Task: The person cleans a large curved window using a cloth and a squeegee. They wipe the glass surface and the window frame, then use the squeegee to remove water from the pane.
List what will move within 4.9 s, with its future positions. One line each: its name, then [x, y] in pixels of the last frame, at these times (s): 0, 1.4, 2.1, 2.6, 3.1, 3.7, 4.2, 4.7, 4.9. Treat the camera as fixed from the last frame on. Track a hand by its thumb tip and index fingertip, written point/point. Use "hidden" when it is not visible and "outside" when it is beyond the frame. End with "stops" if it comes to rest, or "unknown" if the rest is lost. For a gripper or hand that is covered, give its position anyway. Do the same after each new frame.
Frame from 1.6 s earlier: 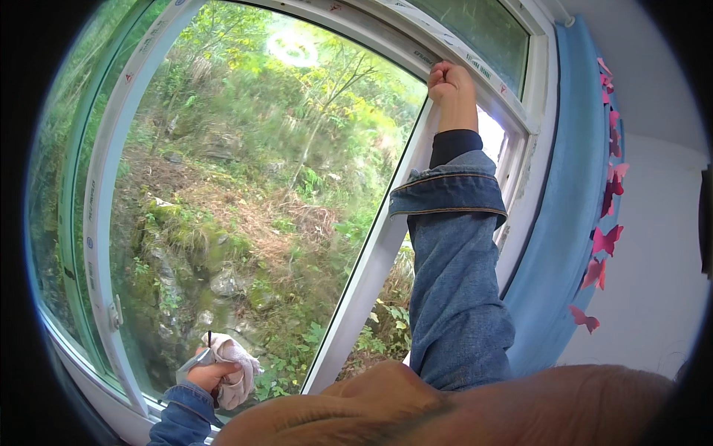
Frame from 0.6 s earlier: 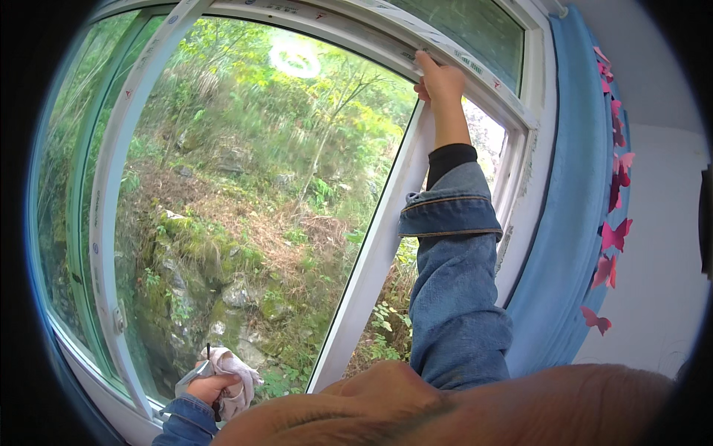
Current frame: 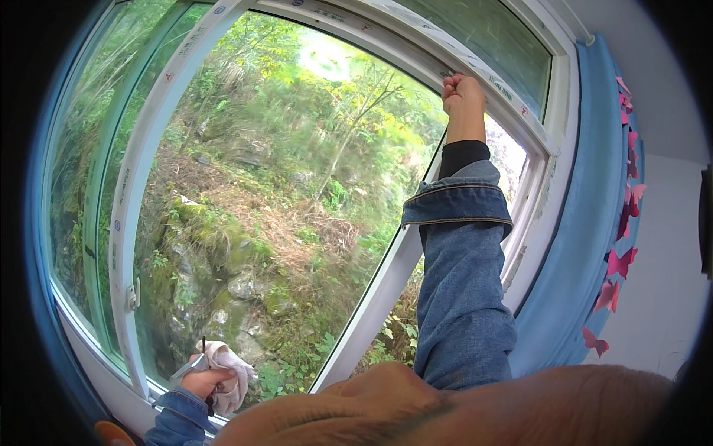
beige cleaning cloth: [232, 375] [182, 386] [112, 233] [192, 169] [215, 163] [228, 166] [229, 163] [297, 201] [246, 149]
red-handled tool bunched with film scraps: [200, 363] [152, 388] [71, 225] [161, 157] [175, 166] [186, 164] [184, 152] [248, 160] [188, 63]
white-framed sliding window pane: [256, 203] [256, 203] [256, 203] [256, 203] [256, 203] [256, 203] [295, 234] [323, 215] [329, 206]
long strip of protective film: [401, 47] outside [227, 33] [241, 48] [243, 50] [246, 49] [254, 43] [327, 75] [307, 37]
left hand: [232, 372]/[224, 357] [175, 381]/[174, 369] [98, 204]/[107, 198] [195, 99]/[194, 129] [201, 111]/[204, 132] [217, 115]/[219, 135] [227, 103]/[221, 129] [300, 135]/[295, 147] [245, 66]/[264, 78]
right hand: [458, 79]/[455, 73] outside [157, 86]/[157, 99] [184, 137]/[194, 136] [327, 141]/[356, 120] [404, 203]/[416, 173] [416, 211]/[412, 201] [471, 240]/[468, 239] [477, 245]/[475, 241]

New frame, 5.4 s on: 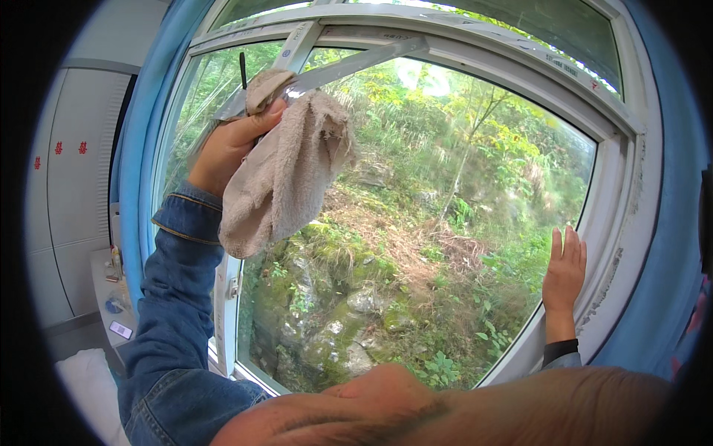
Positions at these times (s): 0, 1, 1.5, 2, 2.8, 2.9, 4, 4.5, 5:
beige cleaning cloth: [287, 167] [252, 165] [257, 174] [285, 179] hidden hidden hidden hidden [133, 437]
red-handled tool bunched with film scraps: [241, 106] [212, 97] [216, 117] [233, 113] hidden hidden hidden hidden hidden
white-framed sliding window pane: [418, 214] [381, 193] stops
long strip of protective film: [354, 64] [340, 61] [342, 68] [367, 57] hidden hidden hidden hidden hidden
short strip of protective film: hidden hidden hidden hidden [388, 29] [388, 29] [294, 31] [293, 31] [266, 47]
left hand: [268, 109]/[290, 101] [245, 95]/[258, 98] [261, 99]/[266, 111] [286, 90]/[287, 105] unknown
right hand: [563, 256]/[561, 229] [241, 274]/[259, 257] [213, 262]/[230, 241] [405, 75]/[360, 76] unknown

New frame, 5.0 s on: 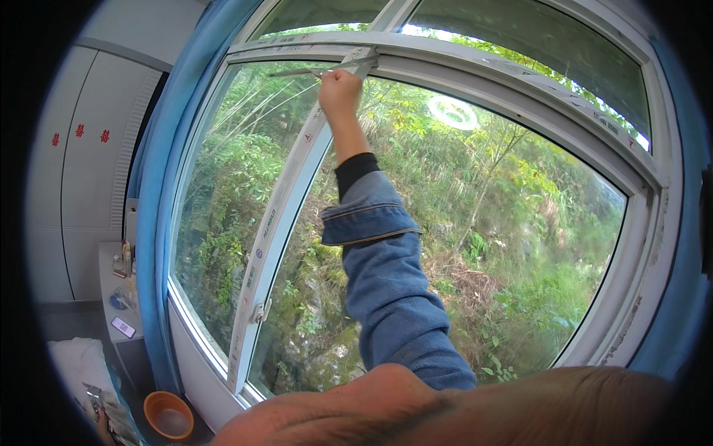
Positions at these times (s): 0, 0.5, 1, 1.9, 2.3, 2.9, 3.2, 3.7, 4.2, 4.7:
beige cleaning cloth: [135, 445] [150, 436] [142, 440] outside [159, 440] [175, 441] [170, 420] [247, 372] [311, 392] [315, 394]
red-handled tool bunched with film scraps: hidden [121, 434] [116, 437] outside [134, 435] [155, 432] [150, 415] [227, 378] [283, 378] [299, 378]
short strip of protective film: [332, 70] [405, 52] [379, 96] [374, 73] [376, 67] [335, 138] [308, 232] [265, 358] [304, 362] [337, 376]
right hand: [327, 71]/[327, 78] [417, 50]/[406, 45] [389, 97]/[382, 97] [366, 63]/[367, 81] [362, 78]/[366, 80] [329, 152]/[333, 154] [303, 248]/[301, 256] [260, 369]/[262, 366] [297, 370]/[294, 365] [317, 384]/[314, 385]

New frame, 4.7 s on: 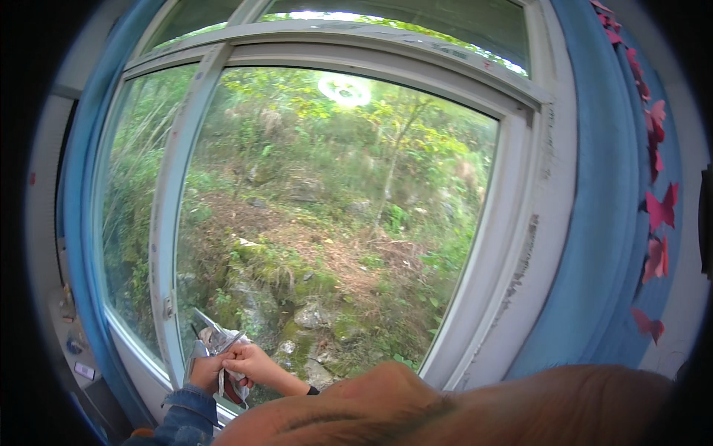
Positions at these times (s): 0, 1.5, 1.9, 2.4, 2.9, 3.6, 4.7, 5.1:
beige cleaning cloth: [232, 374] [252, 334] [247, 342] [205, 351] [169, 349] [170, 339] [175, 348] [177, 349]
red-handled tool bunched with film scraps: [213, 359] [236, 340] [230, 344] [191, 360] [157, 357] [162, 354] [166, 361] [166, 359]
short strip of protective film: [227, 342] [245, 317] [243, 318] [195, 335] [160, 331] [164, 327] [171, 335] [173, 336]
left hand: [229, 353]/[236, 356] [248, 334]/[251, 328] [244, 337]/[249, 330] [203, 353]/[205, 345] [166, 340]/[163, 325] [169, 339]/[168, 323] [173, 347]/[172, 332] [177, 347]/[177, 333]
right hand: [222, 358]/[222, 361] [523, 94]/[527, 96] [480, 76]/[488, 71] [339, 47]/[341, 25] [345, 27]/[348, 22] [334, 26]/[336, 24] [337, 23]/[338, 23] [341, 25]/[341, 25]

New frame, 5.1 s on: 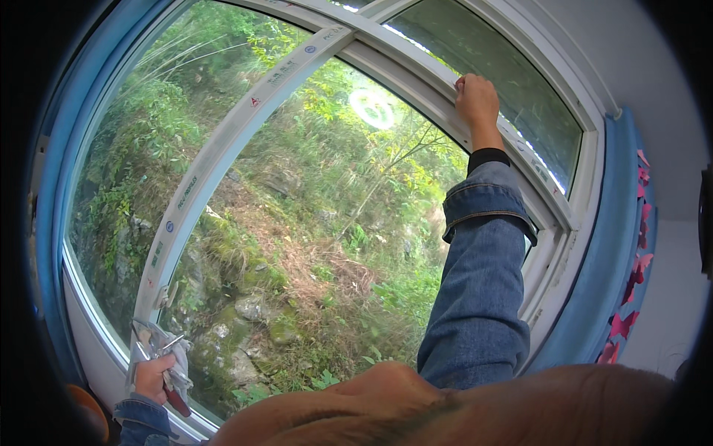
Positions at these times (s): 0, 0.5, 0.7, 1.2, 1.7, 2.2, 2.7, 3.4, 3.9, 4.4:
beige cleaning cloth: [175, 360] [181, 353] [178, 361] [178, 365] [190, 373] [229, 372] [294, 344] [280, 352] [313, 370] [317, 375]
red-handled tool bunched with film scraps: [160, 371] [164, 365] [162, 372] [163, 374] [172, 379] [207, 382] [265, 373] [267, 384] [292, 385] [292, 384]
short strip of protective film: [172, 343] [178, 338] [173, 344] [174, 347] [187, 354] [226, 353] hidden hidden hidden hidden
narrow strip of protective film: [458, 81] [463, 85] [459, 86] [461, 93] [492, 127] [503, 233] [276, 389] [276, 360] [310, 361] [303, 366]
left hand: [176, 359]/[176, 341] [177, 349]/[177, 332] [175, 353]/[175, 336] [176, 357]/[177, 341] [185, 364]/[187, 349] [228, 366]/[232, 353] [274, 343]/[281, 346] [277, 361]/[282, 354] [305, 370]/[310, 359] [309, 374]/[311, 357]
right hand: [462, 87]/[461, 86] [463, 89]/[463, 82] [461, 89]/[459, 84] [466, 100]/[463, 95] [497, 143]/[497, 143] [503, 236]/[502, 231] [297, 373]/[297, 369] [281, 372]/[289, 355] [319, 372]/[324, 363] [428, 328]/[424, 326]

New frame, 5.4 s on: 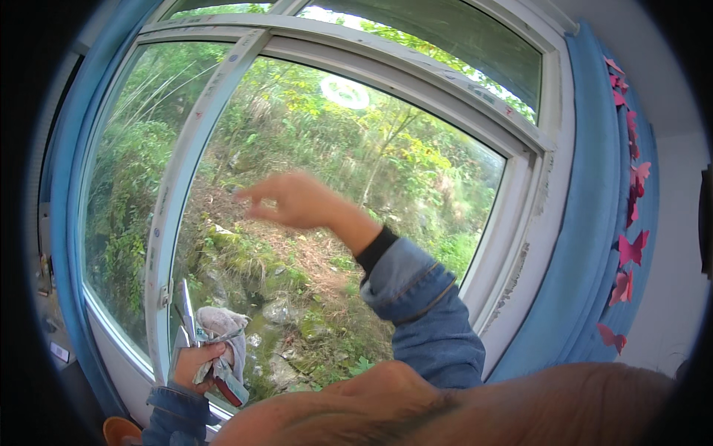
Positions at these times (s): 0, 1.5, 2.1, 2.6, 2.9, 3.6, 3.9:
beige cleaning cloth: [225, 343] [525, 136] [359, 36] [267, 84] [244, 110] [242, 86] [232, 128]
red-handled tool bunched with film scraps: [204, 359] [188, 338] [167, 348] [134, 369] [146, 357] [140, 368] [157, 366]
left hand: [220, 350]/[221, 341] [198, 326]/[201, 317] [175, 335]/[177, 331] [138, 353]/[138, 348] [155, 345]/[154, 340] [151, 353]/[152, 352] [168, 355]/[169, 354]
right hand: [251, 216]/[239, 198] [509, 110]/[522, 101] [318, 20]/[324, 12] [264, 43]/[278, 44] [242, 71]/[254, 75] [252, 49]/[259, 61] [227, 88]/[233, 106]

